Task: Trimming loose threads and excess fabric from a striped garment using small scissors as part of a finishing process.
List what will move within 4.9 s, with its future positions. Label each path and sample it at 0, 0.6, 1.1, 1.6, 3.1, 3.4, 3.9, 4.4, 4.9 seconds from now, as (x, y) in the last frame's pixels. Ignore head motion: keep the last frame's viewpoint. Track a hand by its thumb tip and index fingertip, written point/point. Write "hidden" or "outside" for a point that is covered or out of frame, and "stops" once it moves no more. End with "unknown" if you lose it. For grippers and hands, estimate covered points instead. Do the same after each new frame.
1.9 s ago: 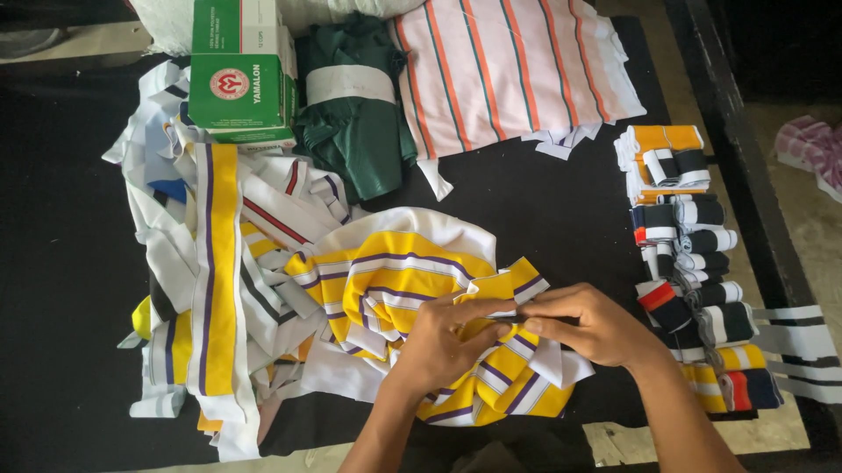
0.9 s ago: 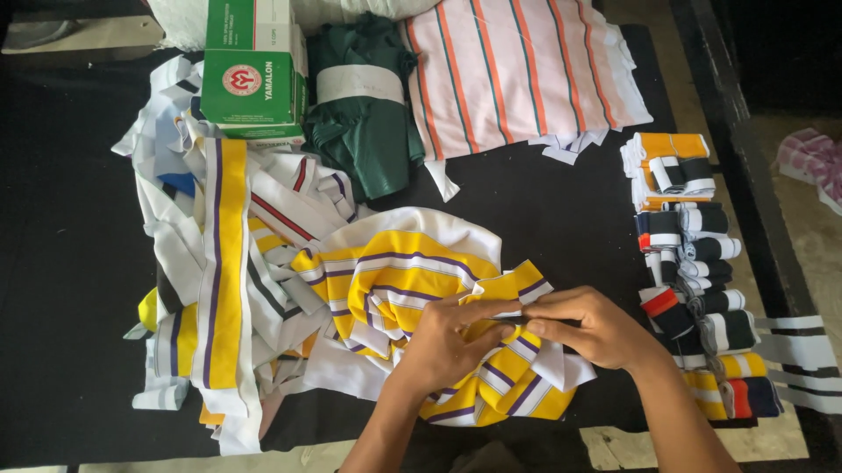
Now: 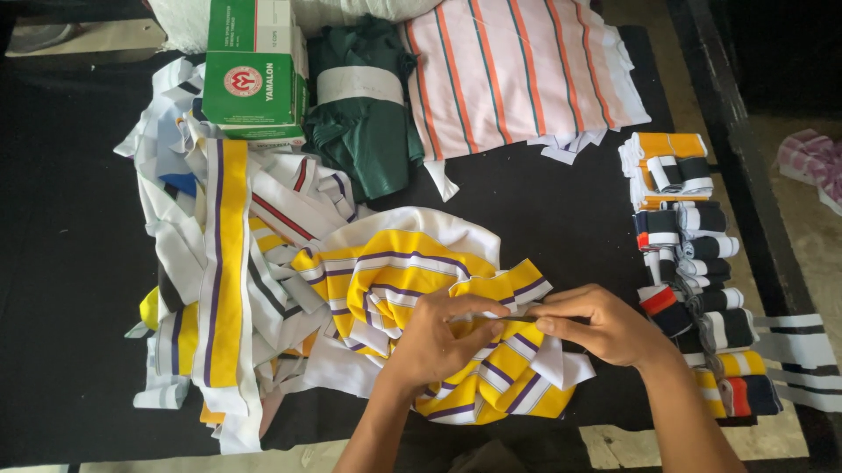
right hand: (542, 327)/(521, 313) (538, 331)/(516, 316) (538, 332)/(516, 316) (536, 330)/(514, 314) (532, 334)/(509, 324) (538, 330)/(517, 317) (531, 332)/(509, 330) (533, 333)/(512, 320) (535, 330)/(513, 318)

